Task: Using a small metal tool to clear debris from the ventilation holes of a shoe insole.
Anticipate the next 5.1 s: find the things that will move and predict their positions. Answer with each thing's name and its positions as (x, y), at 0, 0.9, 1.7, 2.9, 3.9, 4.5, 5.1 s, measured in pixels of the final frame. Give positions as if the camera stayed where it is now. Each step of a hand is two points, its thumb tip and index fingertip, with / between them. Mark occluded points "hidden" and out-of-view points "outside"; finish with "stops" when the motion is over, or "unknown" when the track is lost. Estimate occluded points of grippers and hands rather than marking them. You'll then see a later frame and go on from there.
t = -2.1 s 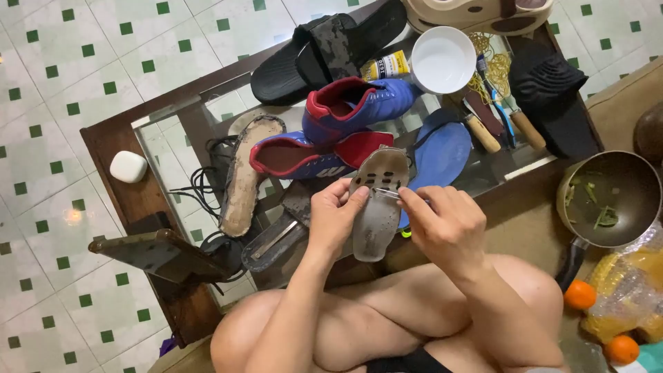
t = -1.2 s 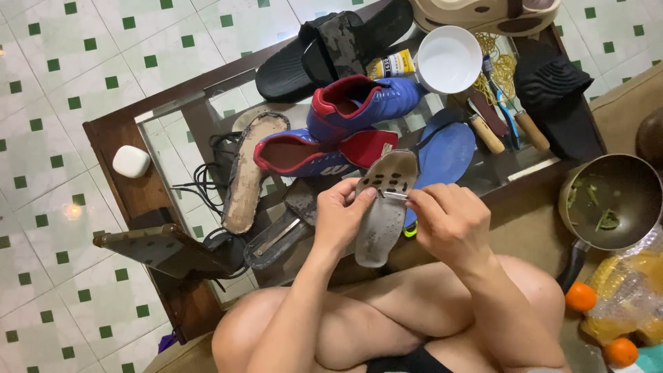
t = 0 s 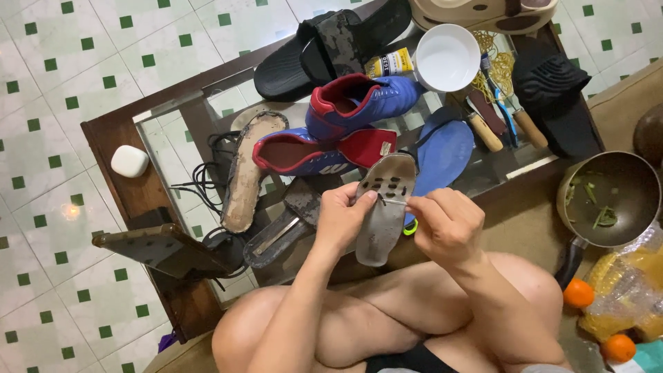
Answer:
small metal tweezers: (398, 203) (408, 195) (396, 204) (406, 202) (397, 197) (397, 205) (419, 196)
black shoelace: (381, 200) (375, 192) (392, 210) (398, 214) (387, 216) (382, 223) (393, 214)
right hand: (414, 200)/(408, 206) (425, 196)/(420, 194) (427, 205)/(408, 208) (435, 200)/(418, 201) (432, 195)/(408, 195) (423, 198)/(407, 207) (441, 197)/(430, 197)

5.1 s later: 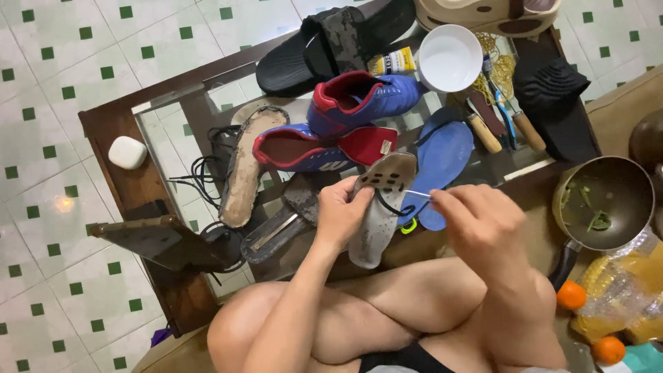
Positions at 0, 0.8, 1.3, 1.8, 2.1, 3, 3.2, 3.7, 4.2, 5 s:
small metal tweezers: (420, 194) (397, 195) (400, 207) (424, 195) (399, 195) (398, 206) (403, 214) (400, 194) (395, 196) (413, 203)
black shoelace: (395, 210) (396, 210) (391, 214) (397, 216) (398, 215) (393, 217) (391, 227) (393, 226) (390, 227) (384, 225)
right hand: (441, 195)/(431, 196) (423, 194)/(409, 195) (430, 203)/(412, 210) (447, 198)/(438, 196) (435, 194)/(412, 194) (425, 196)/(409, 207) (420, 210)/(421, 213) (432, 190)/(412, 195) (426, 195)/(407, 196) (437, 200)/(425, 206)

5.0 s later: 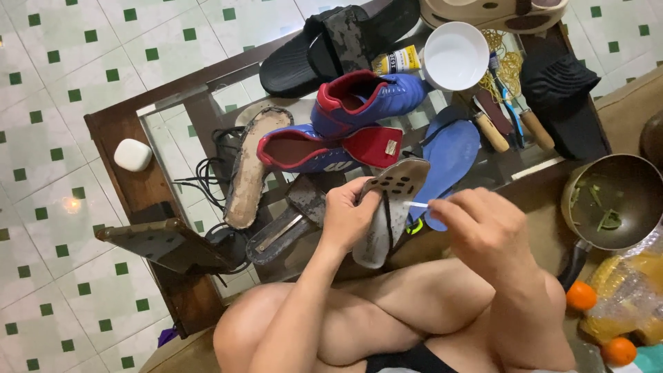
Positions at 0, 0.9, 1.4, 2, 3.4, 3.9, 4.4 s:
grey perforated insole: (386, 212) (385, 216) (372, 193) (362, 186) (366, 188) (382, 194) (386, 194)
small metal tweezers: (418, 204) (403, 217) (432, 193) (415, 201) hidden hidden (393, 199)
black shoelace: (390, 226) (392, 229) (378, 208) (369, 199) (376, 204) (435, 277) (389, 217)
left hand: (376, 190)/(388, 184) (376, 193)/(387, 185) (358, 179)/(364, 168) (348, 175)/(351, 164) (349, 181)/(355, 168) (365, 184)/(369, 178) (370, 190)/(377, 177)
right hand: (443, 201)/(431, 207) (440, 209)/(418, 220) (446, 191)/(447, 191) (429, 208)/(436, 208) (415, 209)/(423, 211) (568, 350)/(603, 339) (399, 205)/(398, 202)

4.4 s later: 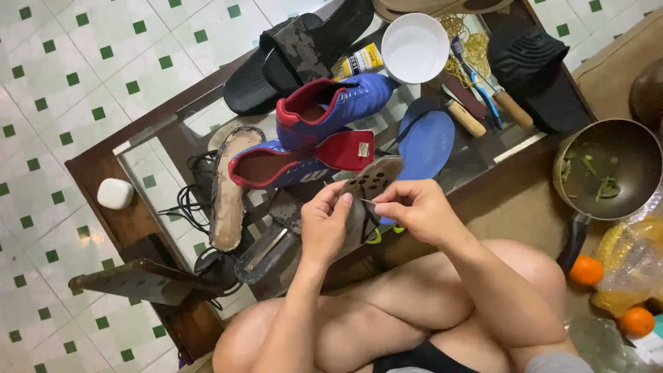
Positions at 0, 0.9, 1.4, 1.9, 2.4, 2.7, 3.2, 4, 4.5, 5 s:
grey perforated insole: (363, 198) (370, 192) (376, 191) (372, 190) (364, 204) (370, 217) (374, 250) (376, 252) (380, 254) (383, 255)
small metal tweezers: (370, 202) (369, 204) (367, 205) (370, 197) (379, 203) (384, 206) (395, 214) (378, 222) (384, 214) (378, 222)
black shoelace: (369, 221) (364, 226) (368, 226) (363, 222) (362, 222) (370, 238) (397, 198) (385, 233) (378, 220) (380, 232)
left hand: (346, 196)/(352, 182) (349, 195)/(360, 181) (353, 198)/(365, 187) (351, 198)/(365, 187) (344, 197)/(351, 186) (360, 202)/(361, 194) (368, 222)/(367, 225) (365, 223)/(369, 227) (375, 232)/(376, 230) (375, 233)/(376, 231)
right hand: (376, 208)/(375, 204) (376, 211)/(378, 207) (372, 209)/(374, 208) (375, 204)/(376, 200) (431, 170)/(428, 165) (412, 188)/(409, 181) (399, 218)/(393, 210) (380, 224)/(378, 223) (384, 220)/(384, 218) (380, 224)/(381, 225)

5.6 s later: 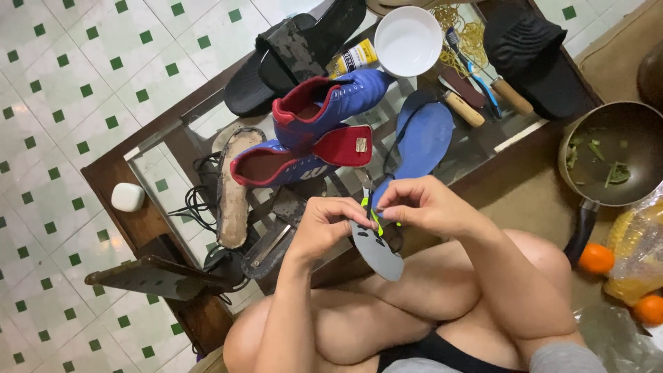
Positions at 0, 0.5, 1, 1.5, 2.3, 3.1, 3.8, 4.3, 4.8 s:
small metal tweezers: (378, 210) (378, 194) (381, 209) (374, 215) (377, 217) (376, 220) (375, 220) (378, 200) (378, 219)
right hand: (380, 215)/(377, 213) (380, 201)/(383, 205) (385, 214)/(381, 215) (374, 220)/(375, 221) (378, 220)/(376, 221) (378, 226)/(378, 228) (379, 224)/(379, 225) (382, 205)/(385, 209) (382, 223)/(379, 223)

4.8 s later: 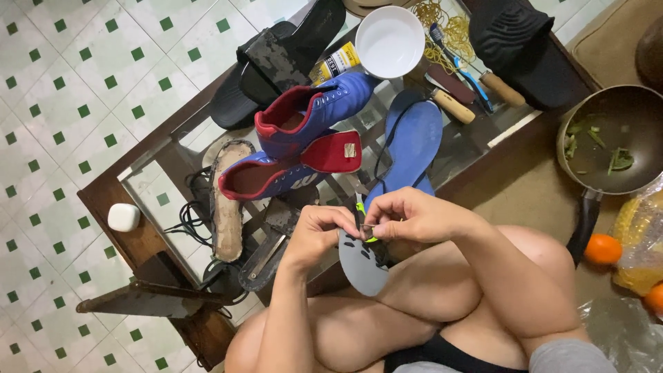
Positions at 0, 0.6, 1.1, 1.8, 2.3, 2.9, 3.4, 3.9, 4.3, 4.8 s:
grey perforated insole: (360, 262) (361, 263) (362, 264) (359, 269) (355, 264) (352, 260) (353, 260) (359, 260) (359, 255) (367, 228)
small metal tweezers: (368, 226) (367, 228) (369, 229) (380, 218) (389, 209) (410, 190) (363, 227) (361, 226) hidden hidden
black shoelace: (358, 213) (358, 214) (358, 213) (366, 193) (372, 200) (369, 194) (365, 198) (365, 197) (366, 188) (369, 168)
left hand: (362, 236)/(360, 236) (361, 236)/(359, 237) (360, 236)/(359, 237) (359, 246)/(361, 245) (356, 237)/(356, 240) (352, 231)/(350, 234) (357, 230)/(353, 235) (361, 231)/(358, 234) (361, 230)/(359, 229) (359, 220)/(358, 207)
right hand: (371, 230)/(369, 229) (373, 234)/(369, 234) (373, 235)/(371, 235) (382, 182)/(384, 187) (393, 215)/(386, 214) (413, 191)/(419, 205) (371, 220)/(378, 240) (370, 221)/(378, 240) (372, 200)/(381, 215) (380, 176)/(388, 184)

